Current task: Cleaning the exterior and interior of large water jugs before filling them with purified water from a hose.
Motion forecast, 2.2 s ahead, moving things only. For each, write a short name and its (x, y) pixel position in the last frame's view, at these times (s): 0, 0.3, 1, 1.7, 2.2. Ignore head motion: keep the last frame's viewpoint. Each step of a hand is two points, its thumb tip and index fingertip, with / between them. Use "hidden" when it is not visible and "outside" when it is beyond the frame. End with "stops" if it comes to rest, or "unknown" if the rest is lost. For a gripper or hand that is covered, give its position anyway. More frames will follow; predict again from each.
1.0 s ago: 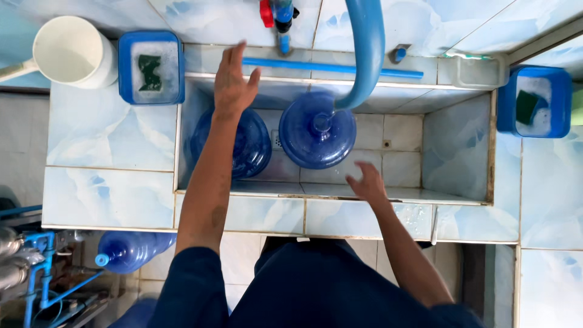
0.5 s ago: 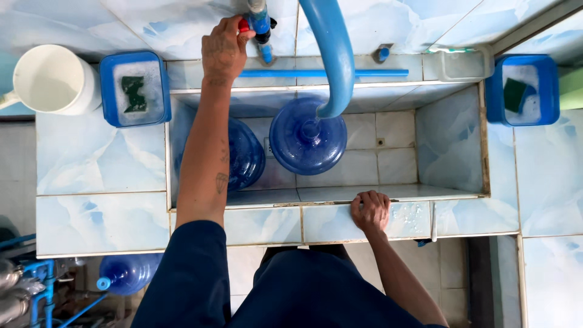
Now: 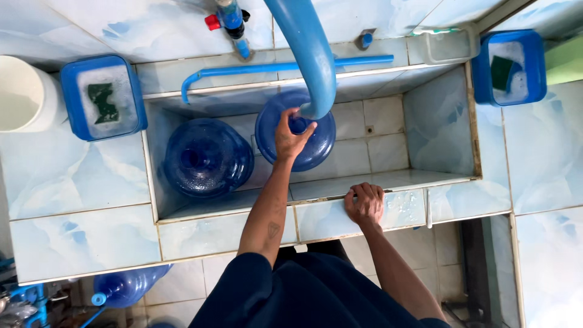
large blue water jug: (295, 130) (297, 132) (292, 131) (297, 123) (393, 110)
left hand: (317, 129)/(296, 108) (314, 119)/(298, 105) (308, 113)/(298, 98) (311, 108)/(299, 94) (426, 91)/(422, 77)
right hand: (351, 190)/(352, 190) (350, 191)/(351, 192) (352, 187)/(353, 187) (351, 188)/(352, 189) (440, 134)/(424, 130)

